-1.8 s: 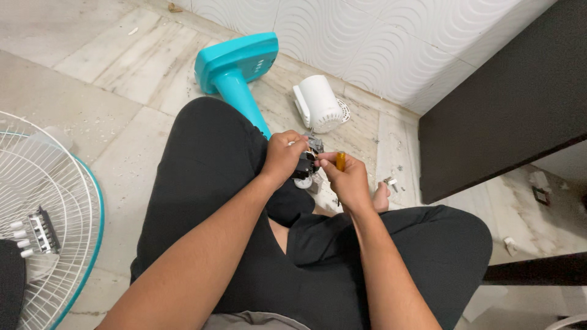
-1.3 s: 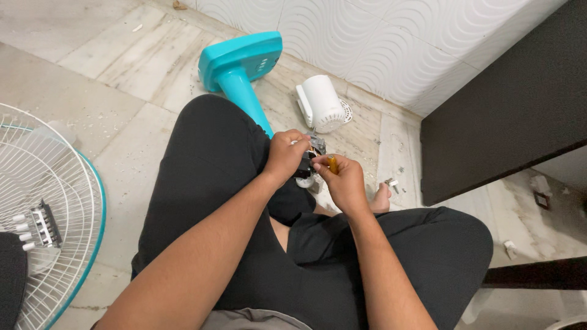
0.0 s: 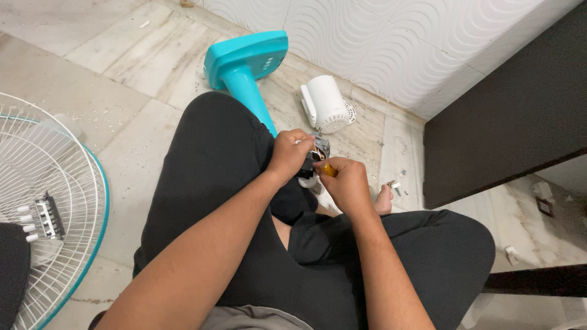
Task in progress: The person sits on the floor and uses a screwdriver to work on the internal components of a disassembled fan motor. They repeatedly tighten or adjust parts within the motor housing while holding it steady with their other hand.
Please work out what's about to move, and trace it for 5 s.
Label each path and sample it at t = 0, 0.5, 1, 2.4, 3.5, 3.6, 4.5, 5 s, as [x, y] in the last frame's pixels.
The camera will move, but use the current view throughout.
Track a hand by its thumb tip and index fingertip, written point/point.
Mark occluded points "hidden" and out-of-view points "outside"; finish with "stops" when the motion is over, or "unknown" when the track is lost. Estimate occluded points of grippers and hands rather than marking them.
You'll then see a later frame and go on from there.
yellow-handled screwdriver: [329, 171] [332, 167] [343, 164] [355, 131] [334, 136] [334, 136] [333, 135] [329, 135]
right hand: [320, 173]/[318, 164] [316, 169]/[317, 165] [326, 157]/[324, 161] [349, 144]/[345, 132] [325, 151]/[324, 142] stops

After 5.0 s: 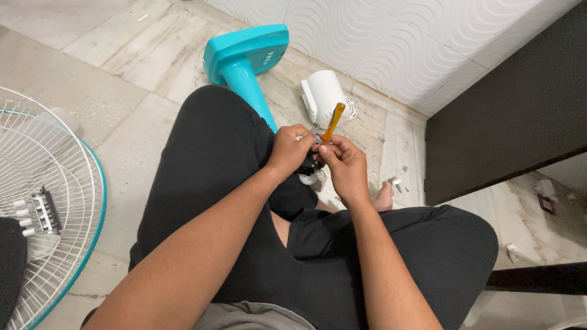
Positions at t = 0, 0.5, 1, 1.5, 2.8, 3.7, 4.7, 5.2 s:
yellow-handled screwdriver: [329, 130] [330, 131] [331, 131] [330, 131] [344, 147] [337, 174] [352, 177] [338, 202]
left hand: [312, 137]/[315, 142] [313, 136]/[315, 141] [313, 136]/[315, 140] [313, 135]/[314, 140] [311, 135]/[311, 142] [306, 132]/[308, 139] [301, 126]/[300, 137] [303, 127]/[298, 140]
right hand: [321, 147]/[319, 138] [322, 147]/[319, 137] [323, 146]/[320, 137] [322, 147]/[322, 140] [322, 158]/[333, 147] [330, 171]/[325, 172] [359, 168]/[348, 173] [339, 187]/[344, 199]

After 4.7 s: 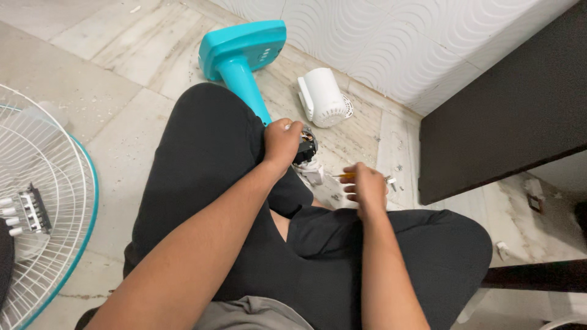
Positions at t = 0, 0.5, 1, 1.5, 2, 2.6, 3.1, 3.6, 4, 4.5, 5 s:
yellow-handled screwdriver: [349, 175] [334, 201] [344, 183] [333, 173] [325, 179] [325, 181] [324, 180] [324, 180] [324, 179] [324, 179] hidden
black fan motor assembly: [305, 148] [306, 147] [299, 135] [299, 129] [298, 132] stops
left hand: [299, 124]/[298, 135] [301, 125]/[295, 138] [291, 109]/[290, 123] [294, 105]/[294, 116] [294, 108]/[295, 118] stops
right hand: [356, 167]/[345, 171] [335, 185]/[340, 198] [352, 161]/[343, 171] [339, 167]/[337, 171] [328, 174]/[327, 178] [327, 177]/[327, 180] [327, 176]/[327, 179] [328, 175]/[327, 179] [326, 176]/[326, 179] [328, 175]/[327, 179] [341, 156]/[338, 162]

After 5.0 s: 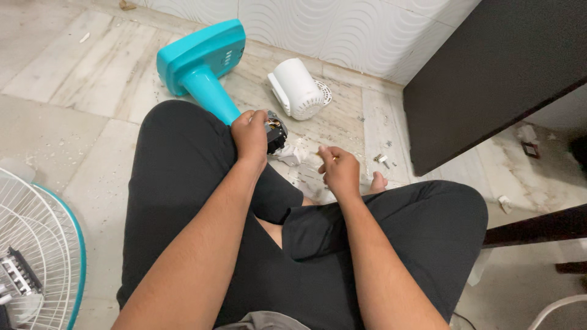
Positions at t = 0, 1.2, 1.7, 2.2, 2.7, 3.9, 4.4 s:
yellow-handled screwdriver: hidden [302, 170] [335, 129] [309, 135] [299, 134] [311, 132] [308, 134]
black fan motor assembly: [274, 134] [279, 140] [286, 142] [287, 147] stops
left hand: [264, 112]/[268, 122] [273, 117]/[276, 120] [283, 125]/[284, 127] [280, 126]/[285, 134] stops
right hand: [321, 149]/[320, 154] [304, 175]/[305, 161] [317, 137]/[332, 122] [299, 148]/[305, 132] [292, 147]/[294, 132] [299, 147]/[306, 127] [298, 148]/[302, 130]

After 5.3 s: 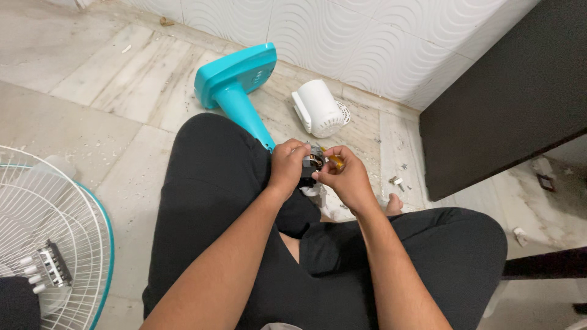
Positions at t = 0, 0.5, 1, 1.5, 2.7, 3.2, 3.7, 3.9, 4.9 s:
yellow-handled screwdriver: [333, 159] [344, 148] [335, 142] [347, 140] [322, 138] [321, 137] [321, 137] stops
right hand: [315, 176]/[322, 157] [351, 142]/[343, 143] [334, 140]/[330, 131] [341, 142]/[344, 133] [321, 151]/[321, 136] [317, 152]/[318, 138] [319, 152]/[318, 139] [316, 153]/[317, 141] [315, 161]/[311, 155]

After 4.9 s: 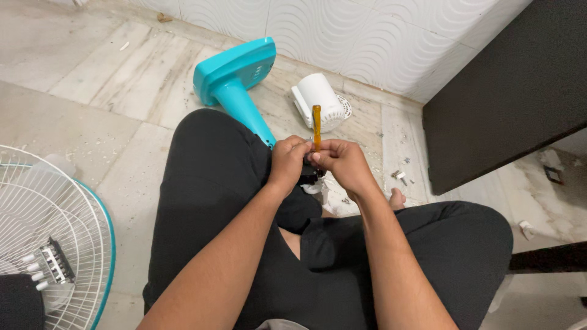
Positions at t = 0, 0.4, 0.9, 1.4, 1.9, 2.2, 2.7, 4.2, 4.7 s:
yellow-handled screwdriver: [317, 135] [321, 135] [314, 139] [348, 135] [340, 134] [336, 131] [328, 127] [314, 130] [314, 131]
left hand: [308, 144]/[311, 152] [309, 145]/[312, 152] [307, 143]/[310, 151] [310, 144]/[311, 151] [309, 145]/[311, 154] [310, 144]/[312, 151] [308, 143]/[311, 151] [299, 138]/[306, 152] [297, 131]/[310, 151]
right hand: [315, 156]/[310, 149] [313, 158]/[317, 155] [309, 161]/[310, 153] [332, 145]/[335, 131] [340, 134]/[341, 118] [334, 136]/[337, 119] [326, 137]/[329, 118] [304, 143]/[309, 131] [304, 145]/[311, 103]

